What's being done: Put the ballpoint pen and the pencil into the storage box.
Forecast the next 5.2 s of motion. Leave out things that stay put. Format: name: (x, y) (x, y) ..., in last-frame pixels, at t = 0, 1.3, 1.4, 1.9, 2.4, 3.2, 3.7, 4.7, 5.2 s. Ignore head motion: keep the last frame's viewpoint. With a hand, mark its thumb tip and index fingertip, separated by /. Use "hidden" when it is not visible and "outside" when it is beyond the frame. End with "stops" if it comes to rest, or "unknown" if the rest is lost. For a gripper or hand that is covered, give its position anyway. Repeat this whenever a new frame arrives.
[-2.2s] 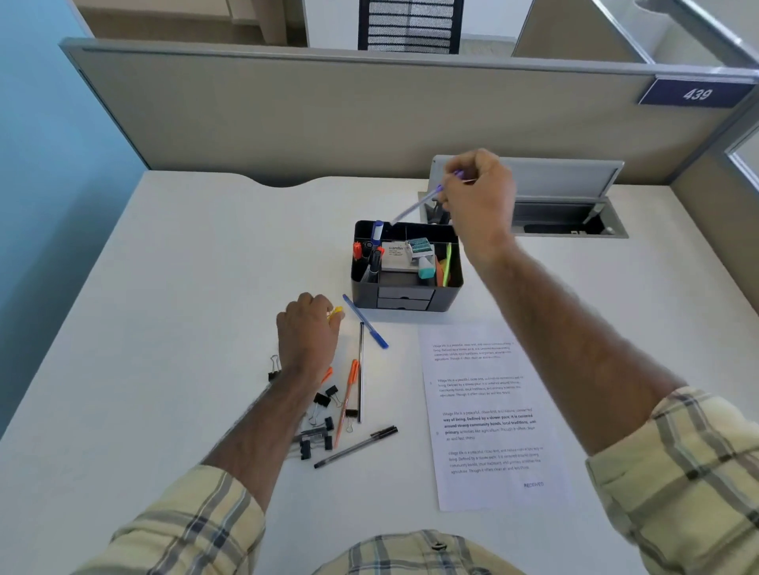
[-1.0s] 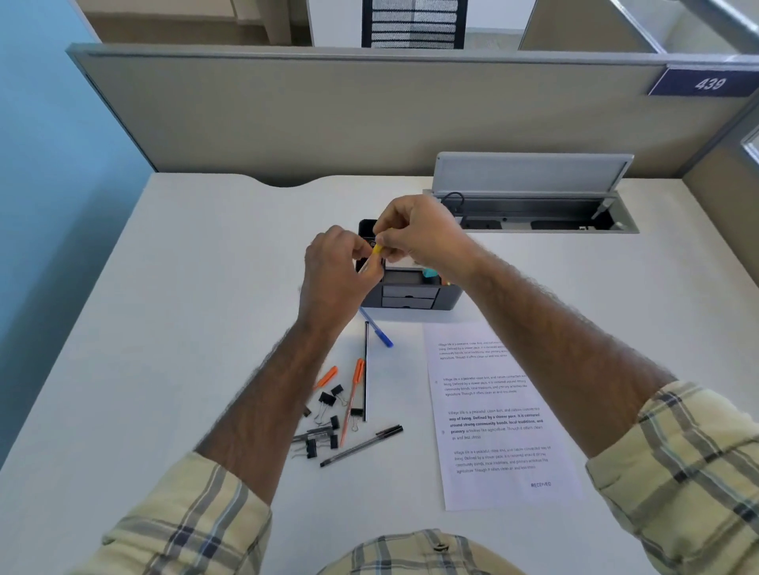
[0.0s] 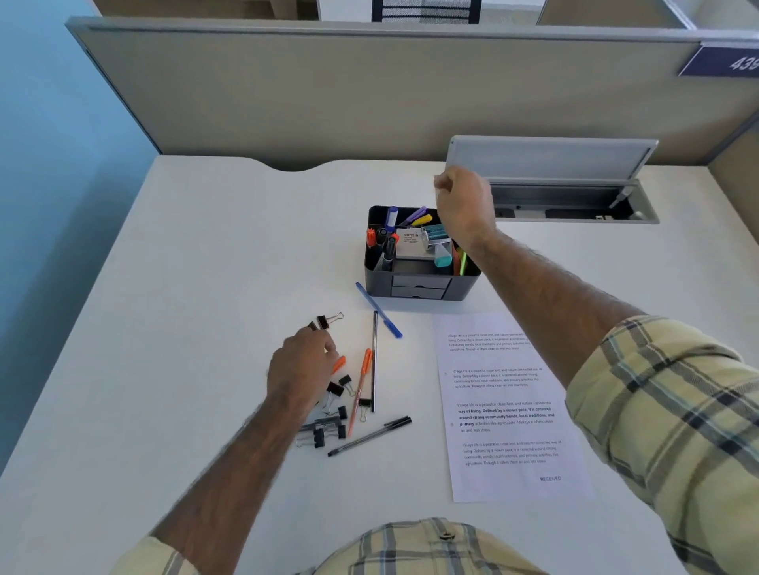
orange ballpoint pen: (337, 365) (446, 200) (444, 193) (424, 215) (415, 217) stops
orange ballpoint pen: (359, 389) (359, 389) (359, 389) (321, 366) (335, 376) (410, 216) (418, 202) (409, 212) (409, 212)
blue ballpoint pen: (379, 311) (379, 311) (379, 311) (379, 311) (379, 311) (379, 311) (379, 311) (404, 310) (435, 190)
left hand: (338, 349)/(335, 352) (332, 327)/(336, 335) (331, 347)/(325, 353) (325, 366)/(315, 376) (328, 362)/(327, 362) (366, 265)/(364, 260) (374, 330)/(359, 333) (397, 316)/(394, 312) (390, 298)/(392, 286)
right hand: (454, 192)/(437, 184) (472, 188)/(463, 179) (471, 181)/(459, 171) (443, 202)/(430, 190) (442, 221)/(429, 222) (444, 196)/(436, 191) (445, 187)/(430, 182) (424, 294)/(418, 277) (464, 179)/(454, 176)

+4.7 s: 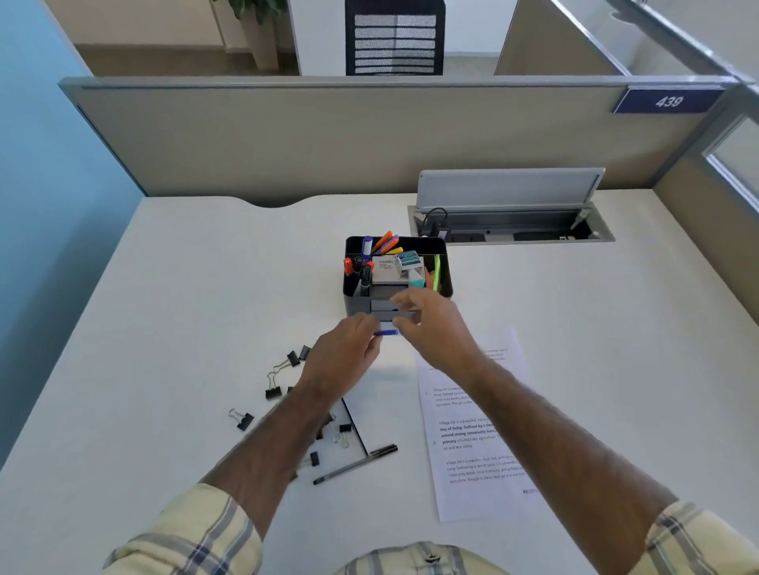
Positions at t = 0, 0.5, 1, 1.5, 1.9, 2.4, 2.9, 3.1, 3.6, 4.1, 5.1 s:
blue ballpoint pen: (382, 333) (402, 221) (391, 249) (391, 249) (391, 249) (391, 249) (391, 249) (391, 249) (391, 249) hidden hidden
black-capped ballpoint pen: (356, 465) (356, 465) (356, 465) (381, 459) (385, 432) (396, 269) (389, 232) (396, 233) hidden hidden hidden
dark grey pen: (289, 452) (289, 452) (289, 452) (289, 452) (289, 452) (289, 452) (294, 435) (294, 424) (307, 386) (381, 214) (384, 246)
left hand: (375, 339)/(372, 335) (366, 322)/(368, 310) (350, 397)/(351, 398) (381, 460)/(372, 455) (381, 433)/(375, 432) (316, 394)/(312, 390) (294, 435)/(283, 431) (287, 425)/(286, 424) (302, 391)/(295, 390) (373, 223)/(375, 214) (301, 348)/(314, 342)
right hand: (398, 315)/(392, 301) (427, 210)/(417, 208) (414, 227)/(392, 219) (423, 292)/(413, 291) (405, 408)/(398, 400) (422, 263)/(414, 260) (404, 225)/(393, 225) (402, 229)/(394, 227) (424, 220)/(409, 219) (392, 213)/(383, 209) (410, 226)/(393, 221)

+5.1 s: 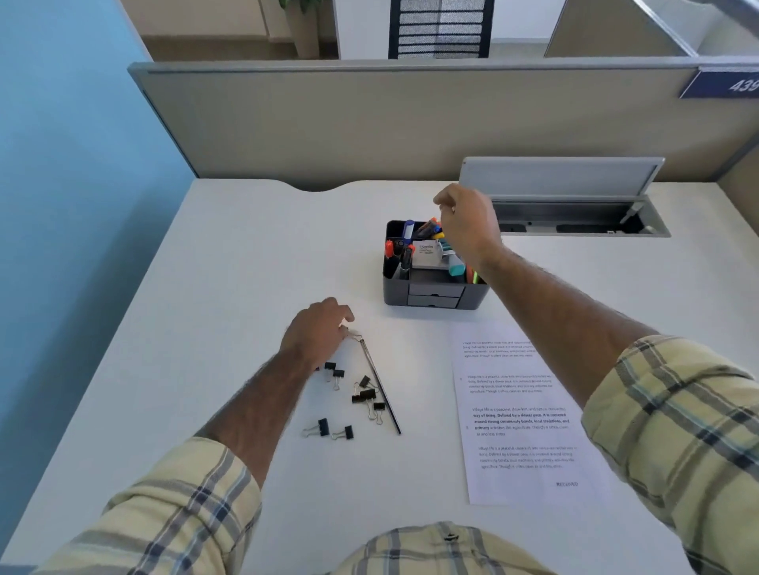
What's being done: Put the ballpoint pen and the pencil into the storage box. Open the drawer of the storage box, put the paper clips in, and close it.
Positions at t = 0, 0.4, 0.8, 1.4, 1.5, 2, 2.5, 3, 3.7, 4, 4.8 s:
dark striped pencil: (381, 387) (385, 400) (406, 356) (503, 199) (512, 206) (488, 234) stops
left hand: (340, 326)/(352, 321) (342, 363)/(354, 364) (360, 344)/(365, 346) (377, 252)/(379, 240) (369, 258)/(371, 251) (329, 311)/(337, 306) (388, 309)/(387, 283) (390, 309)/(397, 278) (390, 310)/(400, 275) (383, 314)/(399, 275) (410, 314)/(406, 288)
right hand: (455, 210)/(438, 204) (434, 289)/(426, 296) (429, 356)/(430, 339) (537, 197)/(524, 193) (546, 196)/(530, 196) (509, 234)/(500, 225) (463, 325)/(457, 312) (435, 307)/(432, 303) (430, 304)/(427, 299) (428, 310)/(429, 300) (462, 318)/(464, 298)

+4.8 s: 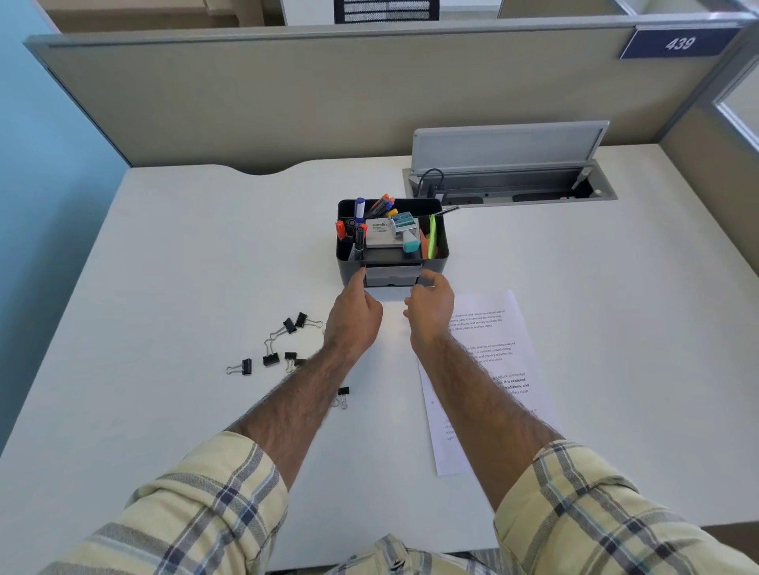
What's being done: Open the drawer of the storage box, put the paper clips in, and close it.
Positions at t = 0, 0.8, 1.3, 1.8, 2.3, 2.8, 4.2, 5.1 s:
black binder clip: (301, 320) (301, 320) (301, 320) (301, 320) (301, 320) (301, 320) (314, 353) (347, 312)
black binder clip: (272, 359) (272, 359) (272, 359) (272, 359) (272, 359) (272, 359) (319, 349) (323, 347)
left hand: (366, 295)/(361, 269) (365, 299)/(362, 276) (375, 310)/(361, 272) (380, 319)/(360, 280) (381, 321)/(359, 283) (330, 347)/(313, 318) (311, 364)/(311, 347) (325, 347)/(321, 342)
right hand: (420, 294)/(422, 274) (422, 296)/(424, 276) (416, 301)/(427, 273) (413, 307)/(428, 279) (417, 307)/(430, 279) (426, 325)/(419, 307) (361, 347)/(341, 335) (364, 303)/(358, 297)

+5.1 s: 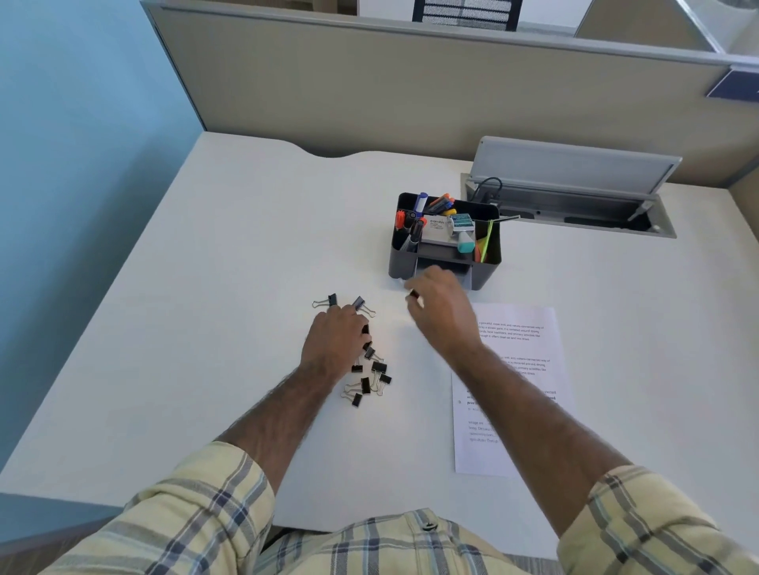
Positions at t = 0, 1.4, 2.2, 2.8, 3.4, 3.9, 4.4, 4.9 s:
black binder clip: (358, 303) hidden (356, 307) (440, 309) (452, 267) hidden hidden hidden
black binder clip: (332, 301) hidden (332, 295) (458, 245) hidden hidden hidden hidden
small black binder clip: (365, 333) (365, 333) (365, 333) (365, 333) (365, 333) (383, 334) (387, 332) (389, 310)
left hand: (365, 330)/(361, 324) (372, 272)/(373, 271) (339, 313)/(333, 306) (442, 273)/(438, 251) (359, 313)/(362, 311) (372, 339)/(373, 333) (372, 337)/(370, 333) (375, 315)/(371, 312)
right hand: (414, 293)/(408, 287) (454, 309)/(447, 304) (370, 313)/(364, 307) (433, 323)/(434, 315) (447, 277)/(445, 266) (392, 379)/(389, 365) (378, 380)/(376, 365) (395, 368)/(391, 364)

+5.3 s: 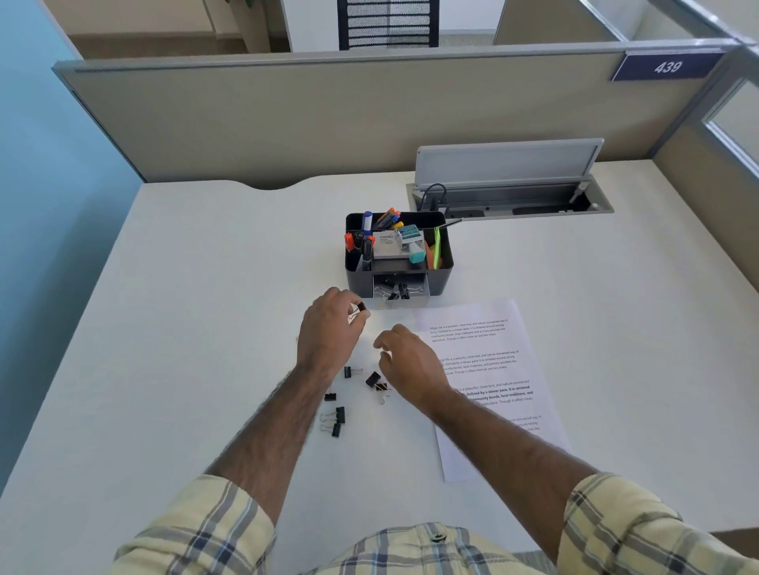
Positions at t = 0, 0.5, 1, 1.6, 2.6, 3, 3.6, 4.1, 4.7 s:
small black binder clip: (361, 307) (385, 296) hidden hidden hidden hidden hidden hidden hidden
small black binder clip: hidden hidden hidden hidden hidden hidden (324, 378) (330, 376) (391, 284)
small black binder clip: (347, 372) (347, 372) (347, 372) (347, 367) (387, 289) hidden hidden hidden hidden
black binder clip: (374, 379) (371, 377) (405, 303) hidden hidden hidden hidden hidden hidden
small black binder clip: (381, 387) (381, 387) (381, 387) (381, 387) (387, 387) (417, 312) hidden hidden hidden
black binder clip: (340, 415) (340, 415) (340, 415) (340, 415) (340, 415) (340, 415) (340, 415) (352, 405) (403, 369)
left hand: (364, 311)/(358, 305) (389, 301)/(383, 290) (357, 306)/(360, 299) (347, 371)/(341, 361) (390, 291)/(384, 276) (344, 322)/(347, 313) (318, 382)/(322, 370) (332, 380)/(329, 375) (395, 288)/(388, 276)
right hand: (389, 351)/(380, 345) (374, 378)/(375, 372) (401, 305)/(404, 293) (385, 380)/(380, 364) (400, 385)/(392, 382) (420, 314)/(412, 308) (348, 400)/(336, 380) (374, 408)/(367, 407) (400, 371)/(400, 365)

